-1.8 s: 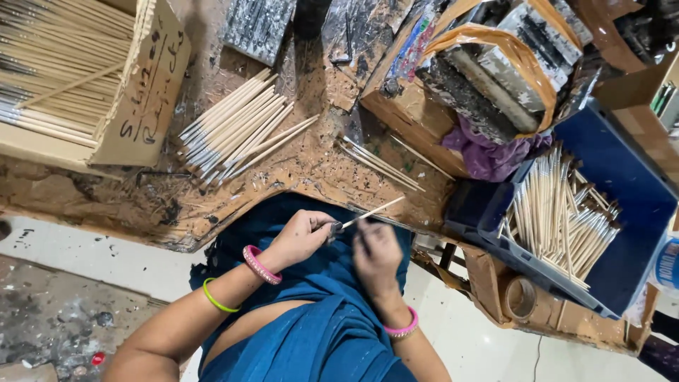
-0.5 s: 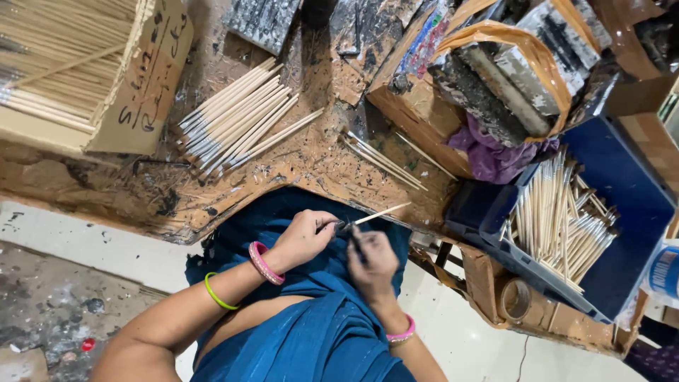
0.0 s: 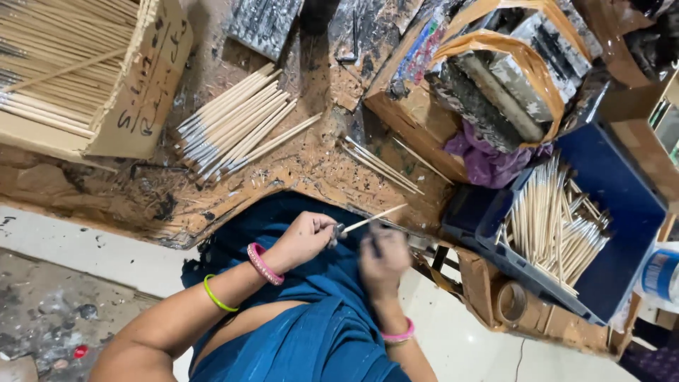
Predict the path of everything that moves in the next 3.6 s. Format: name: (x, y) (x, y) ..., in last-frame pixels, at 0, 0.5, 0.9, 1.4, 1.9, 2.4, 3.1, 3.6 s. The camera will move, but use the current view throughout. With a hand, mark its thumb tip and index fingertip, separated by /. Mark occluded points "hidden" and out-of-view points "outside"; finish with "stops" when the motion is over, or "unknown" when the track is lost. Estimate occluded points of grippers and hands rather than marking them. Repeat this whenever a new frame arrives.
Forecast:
roll of brown tape: (511, 303) (511, 303) (511, 303) (503, 295) (497, 289) (487, 267) (584, 159) (575, 94)
left hand: (334, 226)/(337, 238) (332, 231)/(333, 234) (248, 172)/(249, 159) (217, 133)/(220, 114) (392, 246)/(402, 241) (469, 290)/(496, 276) outside outside/(544, 1)
right hand: (369, 235)/(374, 228) (374, 231)/(378, 224) (434, 209)/(446, 199) (611, 205)/outside (488, 278)/(495, 283) (506, 310)/(502, 282) (571, 133)/(574, 124) (574, 107)/(576, 98)

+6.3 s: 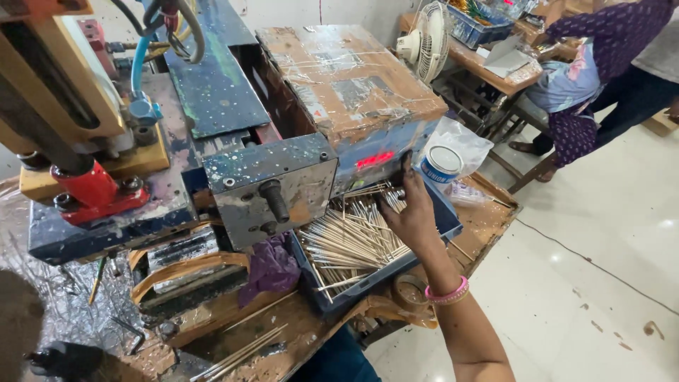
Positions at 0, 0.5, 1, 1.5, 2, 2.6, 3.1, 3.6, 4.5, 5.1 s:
bunch of wooden paintbrushes: hidden hidden outside (146, 332) (65, 237) (64, 237) (52, 378) (58, 260) (63, 253) (188, 307)
wooden paintbrush: hidden hidden hidden (241, 304) (178, 233) (176, 235) (342, 251) hidden hidden hidden
wooden paintbrush: hidden hidden hidden hidden hidden hidden hidden (173, 261) (185, 240) hidden
right hand: (381, 199)/(406, 157) (380, 190)/(410, 144) (336, 219)/(350, 179) (275, 284)/(270, 275) (244, 238)/(219, 223) (227, 235)/(223, 223) (353, 264)/(353, 249) (236, 259)/(206, 250) (244, 246)/(242, 237) (281, 285)/(273, 278)

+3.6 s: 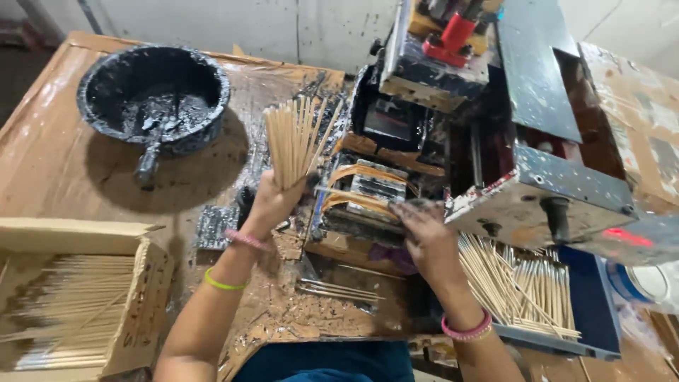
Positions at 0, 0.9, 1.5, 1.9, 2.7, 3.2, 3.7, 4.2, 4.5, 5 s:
bunch of wooden paintbrushes: (292, 149) (290, 144) (347, 241) (302, 123) (285, 207) (338, 276) (309, 120) (305, 125) (278, 156) (353, 265)
wooden paintbrush: (363, 198) (376, 186) hidden hidden hidden hidden hidden hidden hidden hidden
wooden paintbrush: hidden hidden (388, 267) (366, 170) (379, 192) hidden hidden hidden hidden hidden
wooden paintbrush: hidden hidden hidden hidden hidden (380, 282) (370, 174) (359, 169) (379, 194) hidden
left hand: (305, 180)/(309, 181) (302, 178)/(310, 176) (331, 260)/(345, 250) (316, 156)/(320, 152) (287, 225)/(290, 213) (313, 285)/(318, 280) (322, 156)/(322, 161) (321, 157)/(322, 162) (291, 195)/(297, 196) (325, 276)/(329, 277)
right hand: (409, 229)/(393, 207) (419, 221)/(420, 212) (426, 273)/(423, 263) (413, 199)/(402, 177) (421, 221)/(419, 206) (414, 285)/(413, 272) (415, 203)/(406, 182) (413, 202)/(412, 188) (438, 230)/(439, 222) (432, 281)/(434, 264)

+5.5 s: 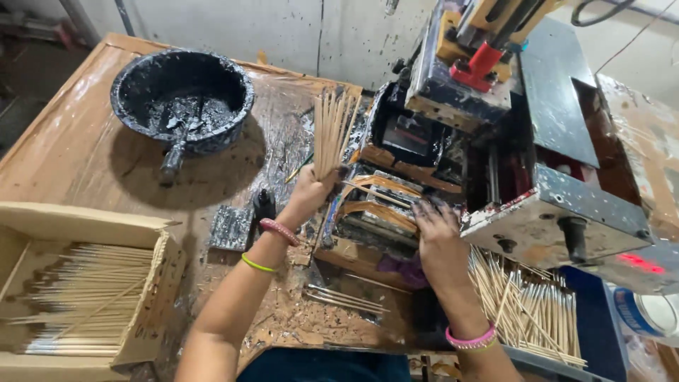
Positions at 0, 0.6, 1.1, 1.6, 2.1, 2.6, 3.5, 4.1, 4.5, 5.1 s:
bunch of wooden paintbrushes: (330, 138) (325, 153) (275, 237) (320, 169) (333, 148) (292, 184) (331, 138) (324, 150) (264, 256) (326, 187)
wooden paintbrush: (380, 195) (378, 200) (482, 321) hidden hidden hidden hidden hidden hidden hidden
wooden paintbrush: hidden hidden hidden (374, 228) (387, 203) (408, 230) hidden hidden hidden hidden
wooden paintbrush: hidden hidden hidden hidden hidden hidden (379, 196) (373, 196) (486, 295) hidden
left hand: (336, 174)/(337, 181) (328, 185)/(332, 189) (287, 264)/(295, 264) (322, 201)/(324, 207) (342, 181)/(344, 185) (306, 213)/(307, 205) (333, 179)/(335, 182) (336, 181)/(343, 181) (269, 272)/(273, 254) (320, 215)/(325, 214)
right hand: (425, 229)/(414, 207) (417, 228)/(417, 218) (498, 341)/(505, 328) (422, 262)/(412, 241) (425, 236)/(422, 219) (454, 270)/(455, 258) (423, 226)/(410, 204) (419, 227)/(418, 213) (486, 316)/(489, 303) (415, 263)/(407, 247)

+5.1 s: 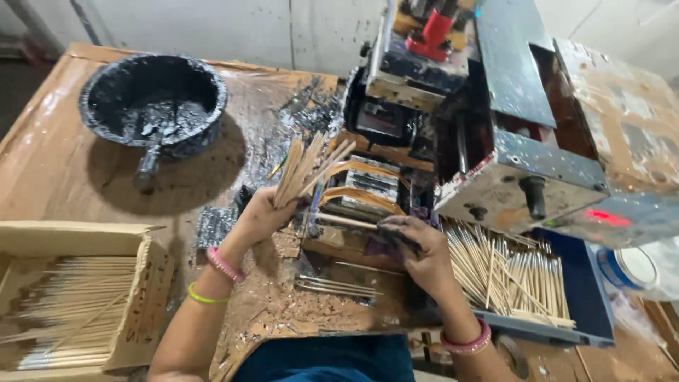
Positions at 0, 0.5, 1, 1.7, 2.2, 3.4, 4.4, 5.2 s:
bunch of wooden paintbrushes: (302, 173) (309, 124) (259, 160) (314, 206) (303, 124) (349, 255) (300, 139) (345, 269)
wooden paintbrush: (350, 222) (362, 175) (369, 200) hidden hidden hidden hidden hidden
wooden paintbrush: hidden hidden hidden (359, 244) (357, 177) hidden hidden hidden
wooden paintbrush: hidden hidden hidden hidden hidden (382, 267) (359, 178) hidden
left hand: (299, 202)/(304, 201) (322, 155)/(325, 162) (280, 185)/(286, 175) (305, 235)/(308, 239) (316, 164)/(315, 171) (321, 268)/(333, 261) (313, 163)/(314, 176) (323, 275)/(329, 267)
right hand: (395, 239)/(386, 225) (403, 206)/(397, 184) (417, 237)/(414, 224) (406, 260)/(400, 246) (403, 208)/(395, 187) (414, 272)/(413, 258) (400, 200)/(399, 194) (412, 280)/(410, 273)

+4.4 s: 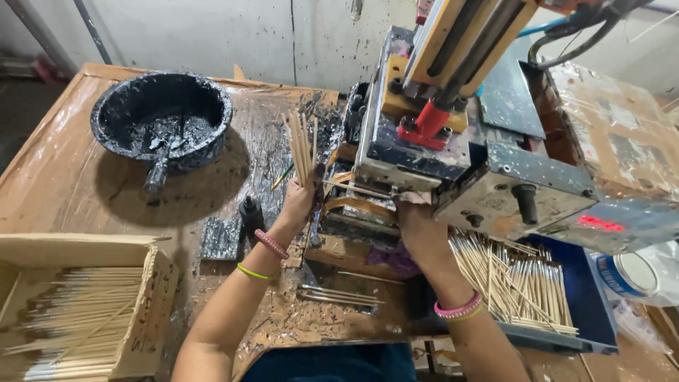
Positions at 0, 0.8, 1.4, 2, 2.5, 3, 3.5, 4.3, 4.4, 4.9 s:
bunch of wooden paintbrushes: (301, 151) (348, 280) (295, 136) (245, 178) (359, 277) (301, 129) (299, 146) (356, 269) (330, 218) (305, 131)
wooden paintbrush: hidden (380, 285) (357, 182) (389, 220) hidden hidden hidden hidden hidden hidden
wooden paintbrush: hidden hidden hidden hidden (388, 272) (358, 178) (349, 189) hidden hidden hidden
wooden paintbrush: hidden hidden hidden hidden hidden hidden hidden (376, 281) (366, 253) (361, 184)
left hand: (315, 174)/(316, 187) (327, 286)/(333, 278) (314, 172)/(316, 181) (268, 210)/(273, 206) (331, 273)/(336, 265) (315, 161)/(318, 171) (314, 172)/(316, 185) (325, 279)/(331, 275) (307, 251)/(306, 253) (317, 172)/(322, 177)
right hand: (402, 210)/(400, 204) (416, 289)/(413, 282) (402, 215)/(392, 193) (436, 254)/(435, 238) (418, 275)/(418, 265) (403, 208)/(392, 188) (400, 209)/(399, 203) (415, 284)/(415, 271) (411, 267)/(407, 254) (404, 216)/(399, 198)

